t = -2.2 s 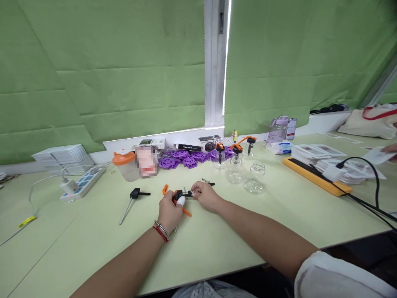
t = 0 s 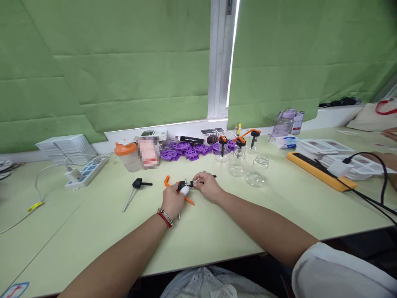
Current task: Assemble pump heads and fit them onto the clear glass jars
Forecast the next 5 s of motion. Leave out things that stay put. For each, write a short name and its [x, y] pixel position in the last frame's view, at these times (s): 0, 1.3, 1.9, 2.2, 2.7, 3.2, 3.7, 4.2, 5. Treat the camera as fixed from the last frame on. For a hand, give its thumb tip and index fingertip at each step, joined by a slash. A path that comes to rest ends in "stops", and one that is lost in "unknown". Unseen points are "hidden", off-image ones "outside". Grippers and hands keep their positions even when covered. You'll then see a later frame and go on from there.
black pump head with metal spout: [182, 185] [182, 185] [180, 185] [179, 184] [178, 184] [176, 182] [171, 179] [168, 179] [180, 195]
orange pump lever: [188, 199] [188, 199] [187, 199] [185, 199] [185, 200] [177, 199] [176, 194] [174, 192] [179, 213]
black tapered pump tube: [192, 184] [192, 183] [192, 183] [193, 182] [194, 182] [195, 185] [205, 183] [207, 180] [207, 180]
left hand: [187, 188]/[186, 188] [186, 189]/[187, 188] [186, 187]/[185, 186] [185, 185]/[181, 182] [184, 185]/[182, 185] [182, 185]/[179, 182] [177, 181]/[172, 181] [175, 180]/[170, 179] [182, 197]/[176, 197]
right hand: [193, 185]/[192, 182] [193, 185]/[193, 183] [194, 185]/[192, 180] [194, 185]/[191, 181] [194, 184]/[192, 184] [194, 188]/[193, 186] [204, 185]/[205, 186] [192, 202]/[191, 206] [203, 190]/[200, 185]

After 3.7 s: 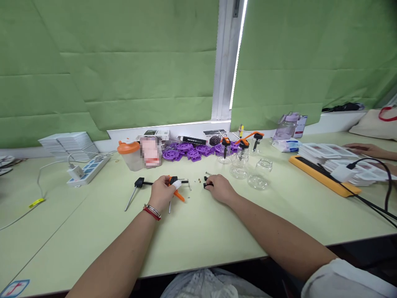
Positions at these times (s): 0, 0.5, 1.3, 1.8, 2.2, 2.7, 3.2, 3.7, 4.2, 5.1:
black pump head with metal spout: [174, 180] [171, 179] [182, 195] [177, 193] hidden hidden hidden hidden [181, 199] [181, 199]
orange pump lever: [179, 195] [177, 193] [182, 214] [182, 210] [187, 211] stops
black tapered pump tube: [208, 184] [211, 181] [211, 181] [210, 181] [211, 184] [216, 182] [217, 181] [219, 180] [214, 179] [215, 179]
left hand: [180, 182]/[175, 181] [178, 180]/[173, 180] [185, 197]/[178, 197] [186, 194]/[173, 195] [196, 189]/[199, 186] [202, 190]/[203, 192] [204, 187]/[205, 190] [198, 187]/[200, 190] [197, 174]/[197, 176] [206, 171]/[204, 174]
right hand: [207, 187]/[207, 187] [195, 203]/[194, 207] [206, 191]/[202, 186] [211, 186]/[212, 184] [214, 186]/[213, 185] [222, 182]/[216, 183] [222, 182]/[216, 183] [223, 183]/[217, 182] [212, 182]/[208, 177] [213, 183]/[209, 178]

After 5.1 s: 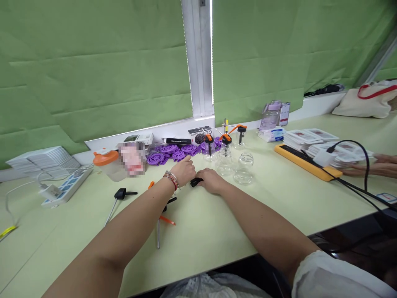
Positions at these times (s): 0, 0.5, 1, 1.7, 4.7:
black tapered pump tube: [196, 182] [196, 183] [196, 182] [195, 181] [169, 170]
left hand: [189, 174]/[187, 177] [184, 169]/[185, 172] [187, 173]/[190, 176] [187, 173]/[193, 175] [153, 218]/[151, 217]

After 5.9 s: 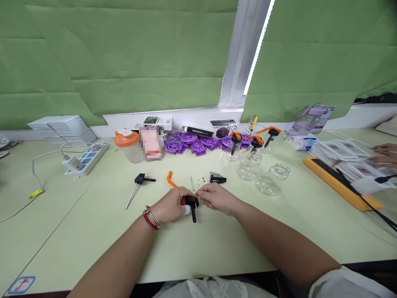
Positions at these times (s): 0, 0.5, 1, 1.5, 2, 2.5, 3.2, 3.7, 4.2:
black pump head with metal spout: [191, 201] [189, 207] [178, 191] [172, 179] [201, 162] [209, 169] [115, 179] [128, 178] [129, 177]
orange pump lever: [182, 201] [178, 206] [161, 204] [165, 191] [161, 181] [163, 179] [168, 173] stops
thin metal pin: [196, 199] [196, 194] [194, 190] [191, 186] [188, 181] stops
left hand: [189, 209]/[196, 204] [188, 214]/[190, 206] [179, 198]/[178, 191] [178, 186]/[175, 181] [162, 175]/[162, 178] [173, 174]/[170, 173] [117, 187]/[113, 189] [127, 191]/[127, 185] [126, 187]/[119, 176]
right hand: [198, 196]/[201, 202] [193, 188]/[200, 193] [190, 179]/[189, 183] [188, 184]/[189, 189] [208, 167]/[212, 178] [216, 174]/[220, 184] [238, 146]/[242, 133] [247, 149]/[248, 137] unknown

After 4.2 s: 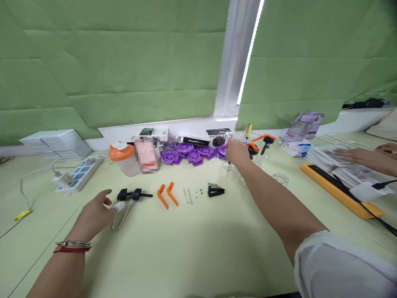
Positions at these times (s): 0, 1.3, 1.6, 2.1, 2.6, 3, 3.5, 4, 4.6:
glass jar with black and orange pump: hidden [176, 244] [174, 238] [174, 237] [173, 236] [166, 230] [166, 227] [166, 228] [167, 223]
empty clear glass jar: [280, 180] [280, 180] [280, 180] [280, 180] [280, 180] [280, 180] [280, 180] [280, 180] [237, 174]
left hand: [120, 204]/[113, 191] [175, 198]/[187, 203] [173, 195]/[185, 201] [172, 194]/[184, 202] [171, 194]/[183, 203] [165, 191]/[175, 203] [161, 190]/[173, 200] [162, 190]/[173, 198] [156, 188]/[167, 196]

